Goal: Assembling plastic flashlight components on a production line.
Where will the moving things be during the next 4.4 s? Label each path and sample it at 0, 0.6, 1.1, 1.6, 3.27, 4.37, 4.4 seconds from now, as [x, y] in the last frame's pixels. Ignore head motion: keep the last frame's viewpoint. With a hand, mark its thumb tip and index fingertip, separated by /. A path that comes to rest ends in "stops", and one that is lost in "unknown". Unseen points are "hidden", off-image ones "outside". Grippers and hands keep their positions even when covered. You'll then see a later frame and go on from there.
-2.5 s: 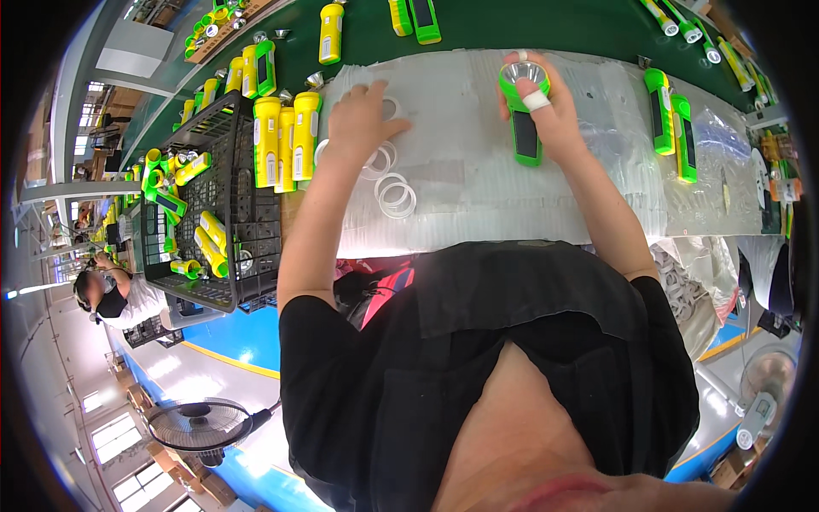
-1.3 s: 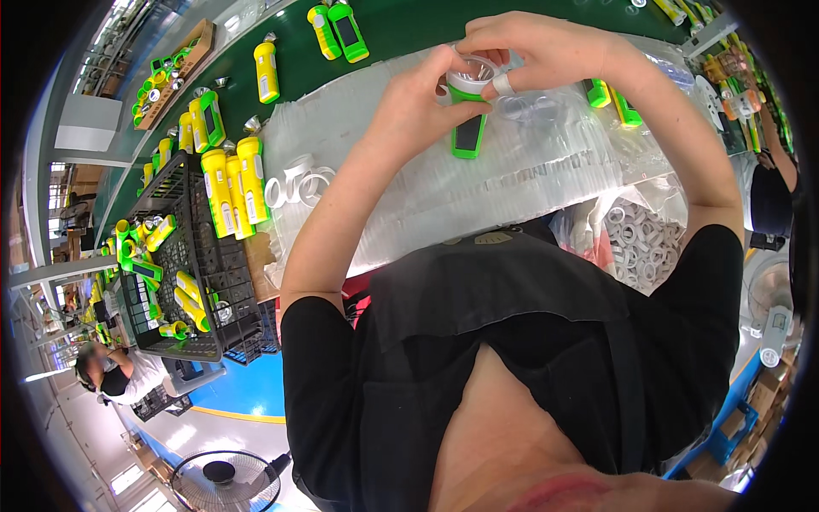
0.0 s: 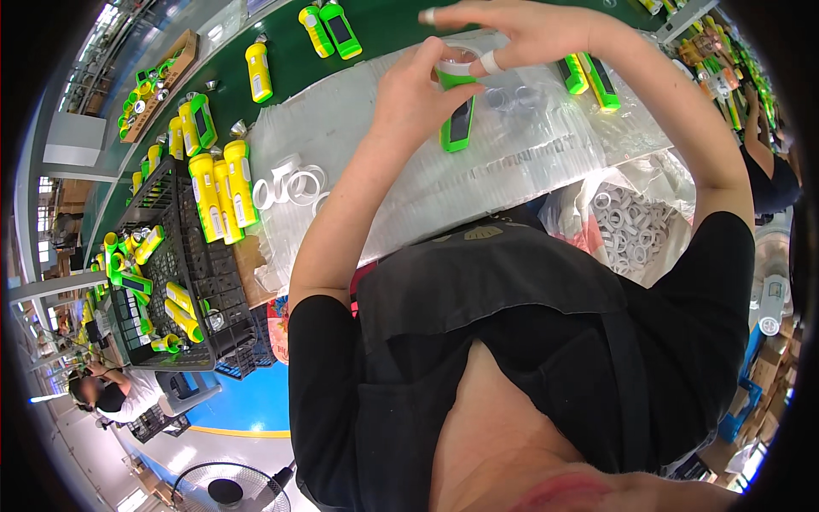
green and yellow flashlight: [457, 109] [460, 110] [425, 10] outside stops
green and yellow flashlight: [340, 29] [340, 29] [340, 29] [378, 10] [541, 145] [429, 95] [428, 94]
white plastic ring: [457, 59] [474, 63] [461, 1] outside stops
white plastic ring: [262, 195] [262, 195] [262, 195] [262, 195] [262, 195] [274, 170] [280, 164]
left hand: [479, 86]/[456, 59] [481, 98]/[454, 44] [417, 37]/[401, 5] [409, 57]/[401, 41] [486, 101]/[478, 71] [360, 211]/[342, 163] [370, 201]/[353, 153]
right hand: [467, 66]/[470, 31] [469, 70]/[459, 40] outside outside/[454, 2] [531, 101]/[505, 97] [441, 50]/[417, 45] [442, 49]/[419, 43]

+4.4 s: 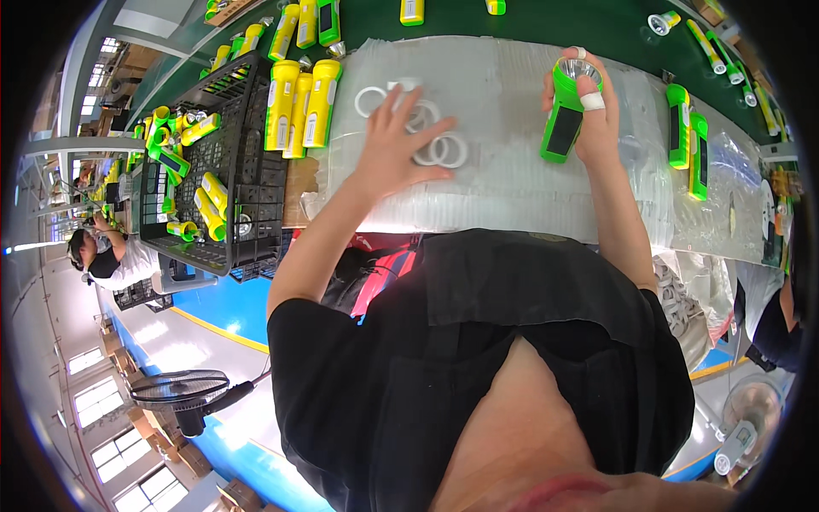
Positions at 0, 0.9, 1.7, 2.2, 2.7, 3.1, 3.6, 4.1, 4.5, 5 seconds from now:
green and yellow flashlight: [564, 115] [568, 110] [579, 124] [577, 123] [580, 123] [591, 120] outside [646, 6] [646, 6] hidden
green and yellow flashlight: [495, 6] [495, 6] [495, 6] [495, 6] [495, 6] [495, 6] [495, 6] outside [568, 72] [604, 207]
white plastic ring: hidden [477, 53] [595, 89] [598, 77] [605, 79] [641, 99] [627, 7] [665, 26] [665, 26] hidden
white plastic ring: [371, 102] [443, 43] stops
white plastic ring: [448, 150] [525, 123] stops
white plastic ring: [427, 150] [493, 129] stops
left hand: [445, 174]/[448, 122] [481, 85]/[471, 49] [591, 126]/[593, 86] [597, 115]/[588, 80] [604, 116]/[597, 85] [600, 157]/[625, 55] outside outside outside/[560, 1] [605, 139]/[608, 106]
right hand: [584, 71]/[561, 52] [568, 80]/[564, 57] [606, 110]/[607, 78] [585, 90]/[618, 69] [591, 97]/[615, 78] [639, 113]/[642, 79] outside/[633, 1] outside [545, 16]/[539, 11] [625, 164]/[606, 146]

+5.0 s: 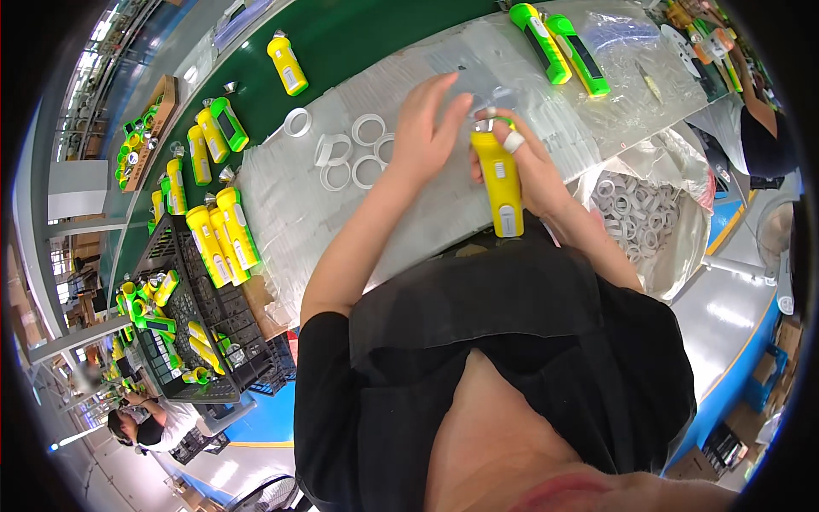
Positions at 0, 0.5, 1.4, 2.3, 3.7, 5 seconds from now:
green and yellow flashlight: [500, 177] [514, 175] [385, 121] [406, 131] [437, 136] [450, 108]
white plastic ring: [297, 122] [297, 122] [300, 119] [392, 80] [432, 75] [476, 63]
left hand: [468, 111]/[457, 78] [471, 121]/[470, 87] [316, 102]/[289, 81] [405, 113]/[396, 82] [458, 98]/[431, 71] [461, 131]/[405, 34]
right hand: [496, 123]/[475, 117] [502, 124]/[482, 115] [400, 79]/[385, 65] [410, 87]/[391, 42] [429, 97]/[433, 55] [457, 87]/[445, 48]

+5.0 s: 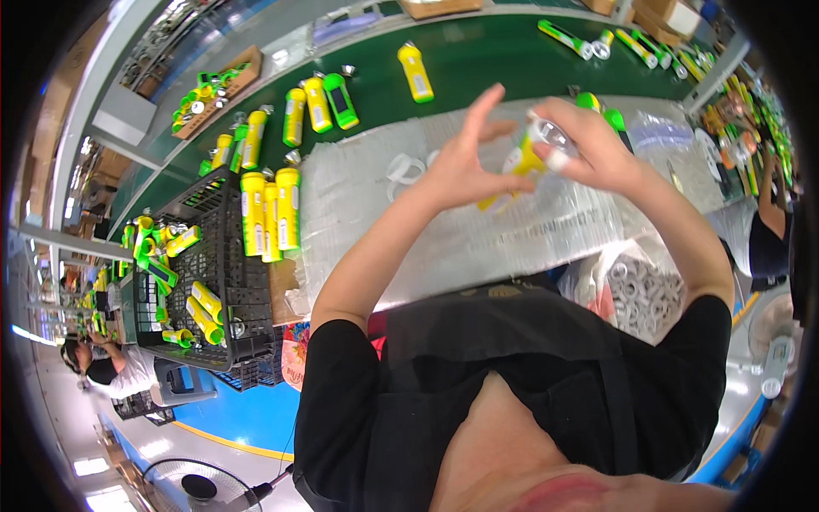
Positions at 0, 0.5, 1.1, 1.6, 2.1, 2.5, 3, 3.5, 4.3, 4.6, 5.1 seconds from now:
green and yellow flashlight: [518, 166] [480, 73] [568, 30] stops
green and yellow flashlight: [415, 73] [415, 73] [427, 98] [468, 134] [521, 235] [565, 238] [565, 236] [548, 231] [501, 168] [488, 170] [489, 174]
white plastic ring: [550, 136] [500, 68] [576, 47] [576, 47] hidden hidden hidden hidden hidden hidden hidden
white plastic ring: [442, 164] [442, 164] [442, 164] [442, 164] [442, 164] [442, 164] [442, 164] [442, 164] [442, 164] [436, 148] [472, 134]
left hand: [526, 186]/[506, 96] [478, 90]/[472, 62] [419, 49]/[417, 44] [451, 87]/[461, 82] [508, 176]/[523, 155] [524, 185]/[523, 150] [527, 181]/[525, 152] [525, 199]/[539, 174] [452, 134]/[429, 110] [448, 154]/[432, 136] [474, 162]/[475, 133]
right hand: [536, 150]/[533, 117] [498, 50]/[499, 48] [399, 82]/[418, 69] [444, 131]/[446, 95] [520, 189]/[502, 180] [569, 198]/[548, 191] [566, 199]/[545, 190] [537, 195]/[521, 183] [494, 142]/[485, 120] [471, 148]/[469, 124] [475, 148]/[467, 123]

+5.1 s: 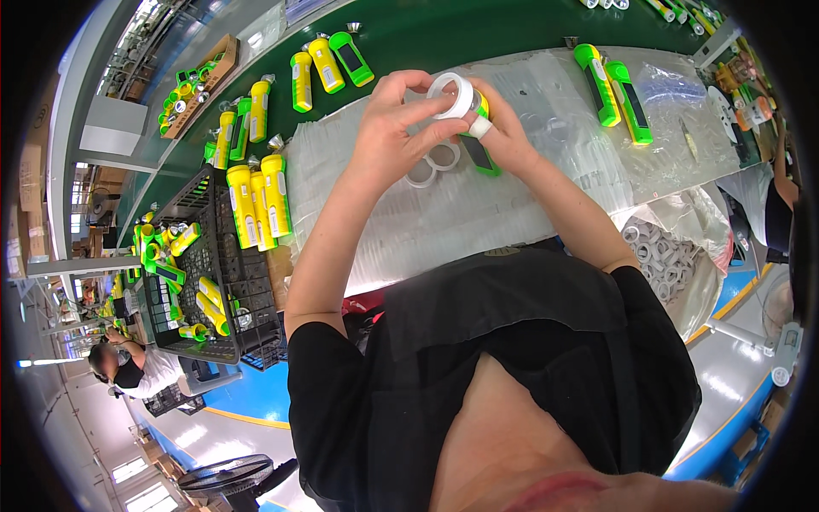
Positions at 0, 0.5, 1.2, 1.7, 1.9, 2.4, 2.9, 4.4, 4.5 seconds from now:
green and yellow flashlight: [476, 138] [493, 138] [497, 136] [500, 154] [478, 63] outside hidden hidden hidden
green and yellow flashlight: [351, 59] [351, 59] [351, 59] [351, 59] [351, 59] [366, 41] [462, 133] [519, 203] [496, 203]
white plastic ring: [450, 96] [496, 100] [503, 86] [537, 96] [497, 47] hidden hidden hidden hidden
left hand: [458, 126]/[455, 94] [507, 134]/[493, 98] [518, 116]/[502, 87] [507, 186]/[522, 111] [483, 93]/[476, 53] [405, 55]/[393, 49] [434, 71]/[436, 54] [494, 164]/[514, 143] [479, 156]/[503, 141]
right hand: [459, 110]/[449, 83] [514, 112]/[494, 78] [500, 101]/[513, 75] [531, 110]/[519, 74] [485, 38]/[486, 29] [503, 0]/outside [468, 94]/[453, 100] [497, 161]/[484, 158] [486, 152]/[471, 153]

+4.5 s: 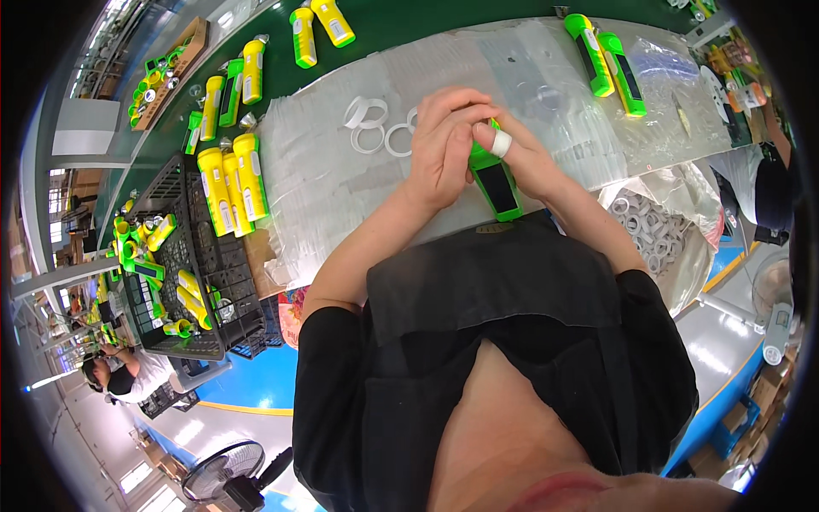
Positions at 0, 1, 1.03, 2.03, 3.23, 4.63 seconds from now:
green and yellow flashlight: [494, 173] [478, 116] [478, 116] [498, 128] [505, 136] [476, 37]
white plastic ring: [426, 114] [451, 65] [451, 66] [504, 74] [512, 73] [500, 24]
left hand: [469, 123]/[494, 108] [458, 102]/[454, 72] [459, 103]/[456, 73] [516, 105]/[504, 75] [524, 100]/[509, 68] [485, 72]/[476, 31]
right hand: [476, 120]/[459, 121] [458, 91]/[445, 61] [460, 91]/[445, 62] [497, 89]/[525, 56] [510, 93]/[527, 52] [494, 13]/[489, 10]

